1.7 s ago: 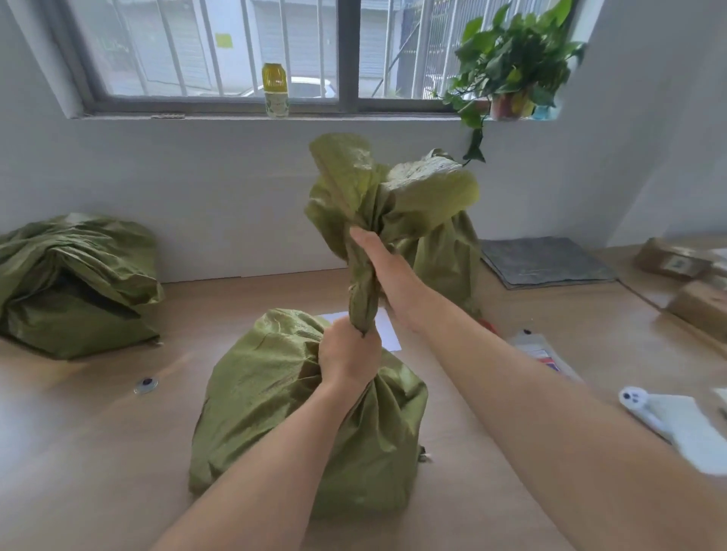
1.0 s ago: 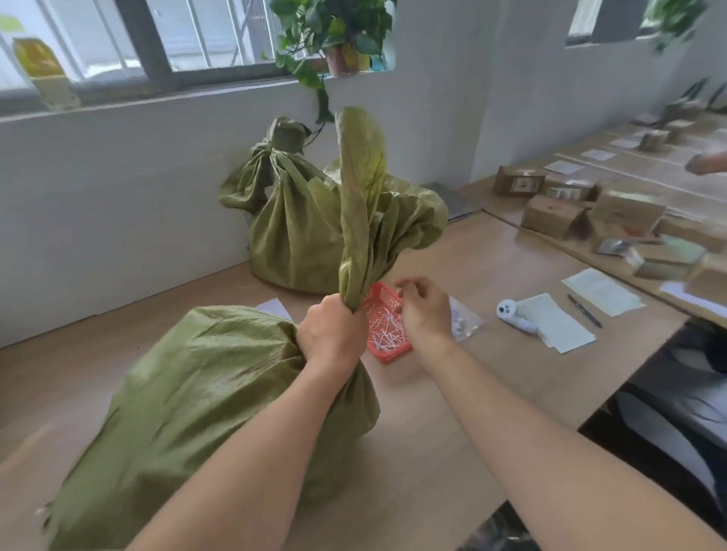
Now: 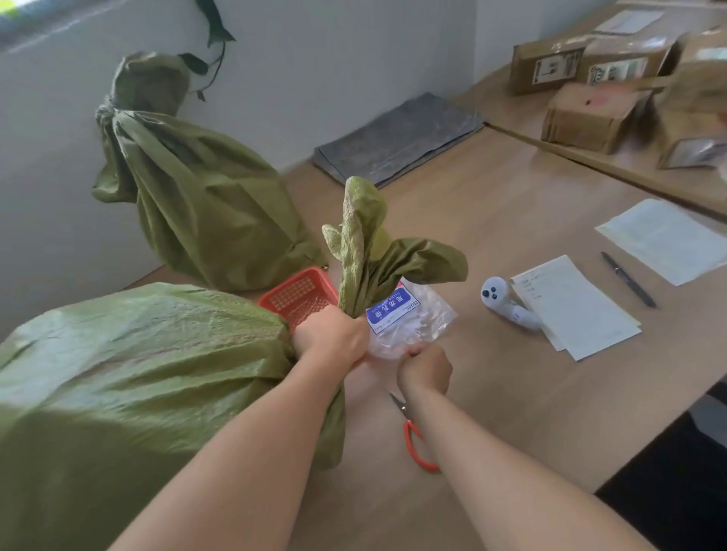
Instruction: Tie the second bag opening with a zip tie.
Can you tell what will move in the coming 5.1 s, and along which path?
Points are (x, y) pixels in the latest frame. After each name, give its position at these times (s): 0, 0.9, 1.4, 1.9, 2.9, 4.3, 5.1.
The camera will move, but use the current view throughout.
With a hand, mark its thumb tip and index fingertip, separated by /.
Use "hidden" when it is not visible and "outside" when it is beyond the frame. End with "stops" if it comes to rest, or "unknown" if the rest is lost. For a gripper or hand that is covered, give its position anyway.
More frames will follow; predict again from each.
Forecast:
green woven bag: (142, 392) (165, 351) (86, 407) outside outside outside outside
white zip tie: hidden (431, 341) (415, 341) (148, 369) outside outside outside
left hand: (359, 309)/(333, 323) (338, 294)/(326, 320) (278, 315)/(271, 343) (56, 369)/(84, 408) outside outside outside
right hand: (413, 359)/(405, 350) (437, 354)/(439, 342) (424, 335)/(434, 333) (176, 359)/(192, 365) outside outside outside

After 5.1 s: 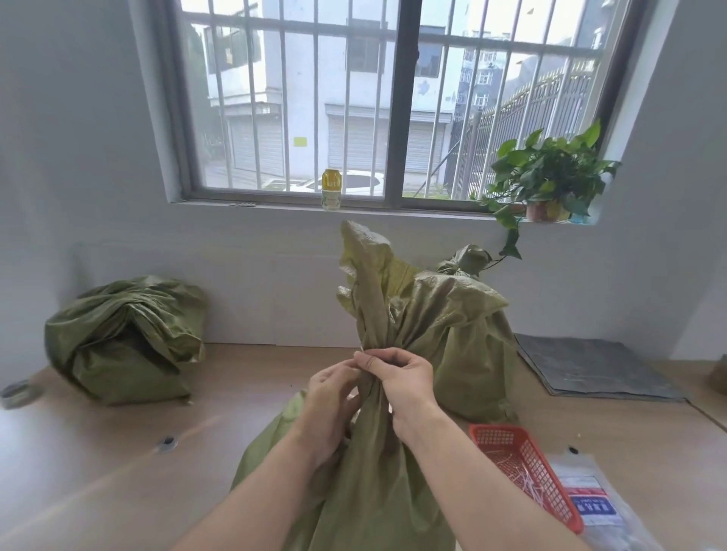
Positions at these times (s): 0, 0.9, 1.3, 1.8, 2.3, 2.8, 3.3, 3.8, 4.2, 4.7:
green woven bag: (363, 477) (364, 488) (369, 488) (367, 492) (371, 493) (369, 491) (369, 490) (366, 488) (368, 494) (370, 493)
white zip tie: (363, 353) (358, 356) (365, 355) (369, 363) (375, 364) (367, 378) (368, 359) (366, 369) (369, 372) (370, 374)
left hand: (362, 371)/(378, 366) (371, 370)/(373, 370) (376, 370)/(375, 369) (389, 360)/(389, 365) (383, 366)/(385, 372) (369, 379)/(377, 374) (364, 367)/(384, 366) (359, 362)/(361, 372) (360, 367)/(364, 371) (364, 372)/(366, 375)
right hand: (350, 361)/(360, 362) (353, 363)/(363, 365) (358, 362)/(374, 365) (357, 377)/(376, 380) (370, 372)/(388, 375) (376, 362)/(393, 367) (371, 362)/(382, 362) (367, 371)/(372, 371) (368, 375)/(374, 377) (367, 379)/(375, 380)

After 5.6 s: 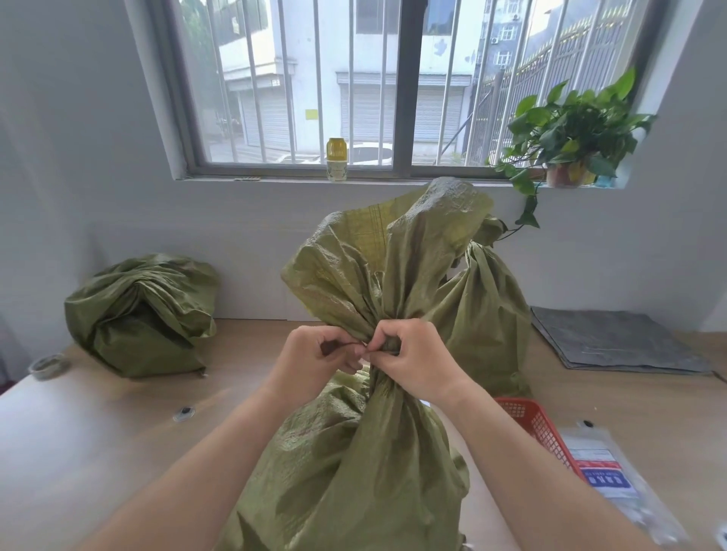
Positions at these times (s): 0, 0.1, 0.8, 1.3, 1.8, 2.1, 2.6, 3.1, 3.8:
white zip tie: (365, 348) (365, 350) (373, 350) (380, 349) (382, 351) (372, 347) (372, 342) (364, 339) (370, 346)
left hand: (359, 350)/(360, 352) (360, 354)/(360, 354) (363, 347)/(363, 352) (371, 348)/(368, 353) (361, 346)/(361, 352) (356, 340)/(359, 350) (362, 338)/(362, 356) (348, 339)/(337, 362) (371, 340)/(354, 369)
right hand: (363, 355)/(372, 357) (363, 356)/(373, 359) (372, 350)/(372, 353) (374, 350)/(378, 349) (364, 351)/(372, 348) (373, 348)/(379, 351) (374, 345)/(377, 345) (381, 343)/(380, 341) (381, 349)/(380, 347)

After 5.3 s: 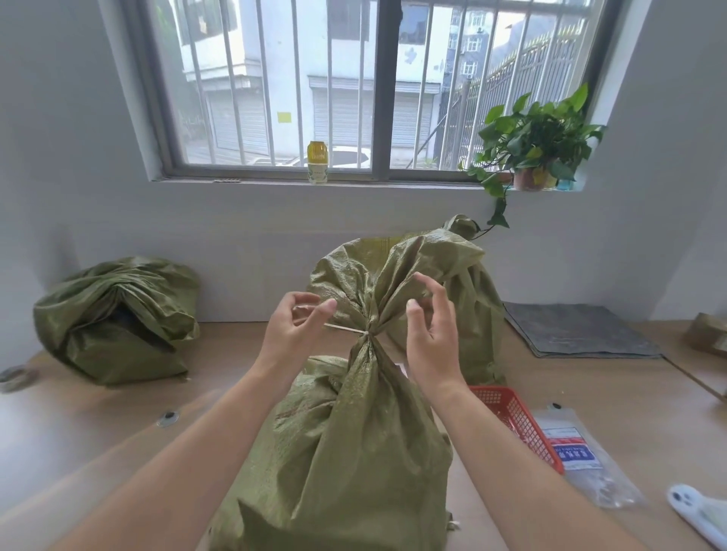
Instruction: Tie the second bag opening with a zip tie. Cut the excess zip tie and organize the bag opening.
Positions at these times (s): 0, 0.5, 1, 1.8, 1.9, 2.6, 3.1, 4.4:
red-handled scissors: hidden hidden outside outside outside outside (623, 539) (468, 356)
left hand: (338, 299)/(325, 299) (358, 297)/(349, 286) (473, 385)/(478, 371) (636, 512)/(642, 487) (623, 516)/(629, 492) (591, 541)/(589, 530) (600, 507)/(596, 507) (368, 304)/(386, 299)
right hand: (412, 301)/(412, 274) (436, 314)/(429, 291) (534, 410)/(520, 390) (705, 547)/(668, 521) outside/(664, 532) outside outside (451, 353)/(460, 356)

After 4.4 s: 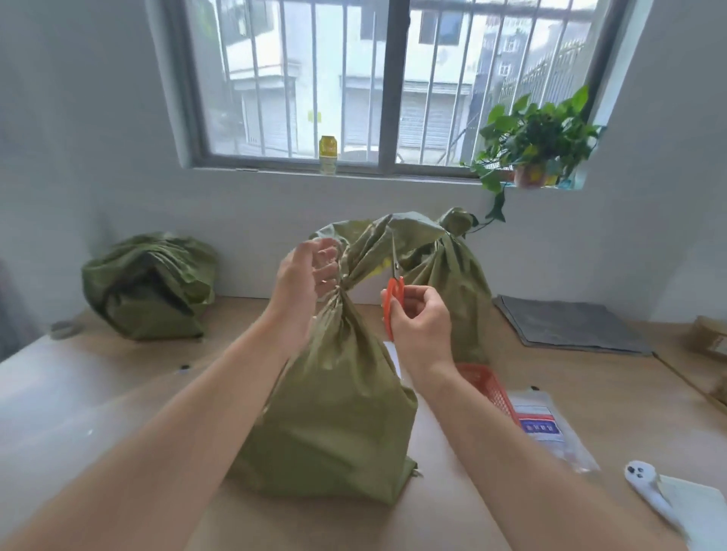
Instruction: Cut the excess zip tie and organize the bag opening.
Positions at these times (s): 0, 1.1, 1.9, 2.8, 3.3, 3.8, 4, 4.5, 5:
red-handled scissors: (394, 290) (370, 292) (369, 291) (374, 289) (376, 291) (392, 288) (407, 304) (496, 359) (554, 415)
white zip tie offcut: hidden hidden hidden hidden hidden (350, 272) (373, 284) (457, 328) (503, 376)
left hand: (321, 247)/(338, 246) (326, 271)/(323, 270) (332, 274)/(328, 271) (338, 275)/(335, 274) (334, 271)/(330, 269) (348, 271)/(345, 269) (369, 286)/(370, 282) (448, 325)/(454, 323) (495, 373)/(501, 371)
right hand: (385, 289)/(395, 295) (373, 306)/(385, 302) (376, 307)/(384, 298) (383, 302)/(386, 295) (388, 303)/(393, 301) (391, 297)/(402, 306) (406, 308)/(414, 317) (488, 367)/(495, 370) (544, 416)/(553, 423)

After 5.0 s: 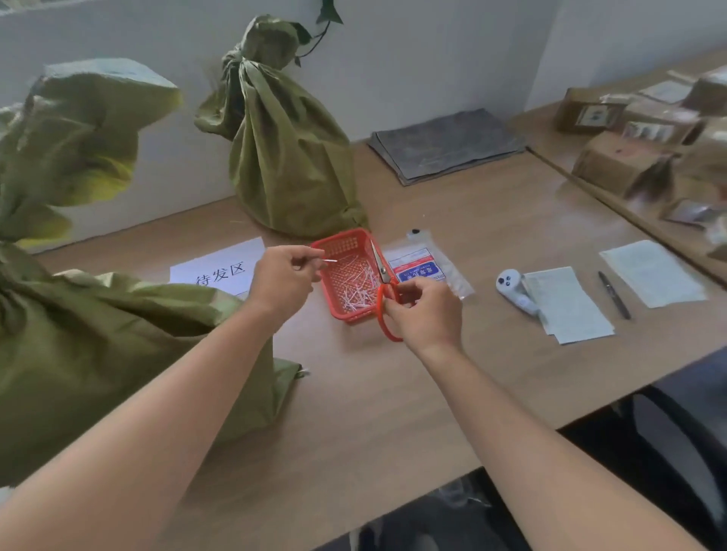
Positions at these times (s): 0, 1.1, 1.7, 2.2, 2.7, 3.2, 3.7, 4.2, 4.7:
green woven bag: (108, 352) (108, 352) (108, 352) (108, 352) (108, 352) (108, 352) (111, 381) (118, 378) (106, 331)
red-handled scissors: (386, 290) (434, 369) (437, 358) (437, 386) hidden hidden hidden hidden hidden
left hand: (315, 262)/(323, 255) (354, 304)/(362, 292) (362, 303)/(371, 293) (333, 258)/(340, 248) outside/(29, 192) outside outside outside outside
right hand: (380, 293)/(392, 295) (433, 371)/(441, 371) (435, 352)/(440, 352) (404, 262)/(403, 300) (174, 208)/(193, 259) outside outside/(24, 307) (1, 368)/(16, 331) outside

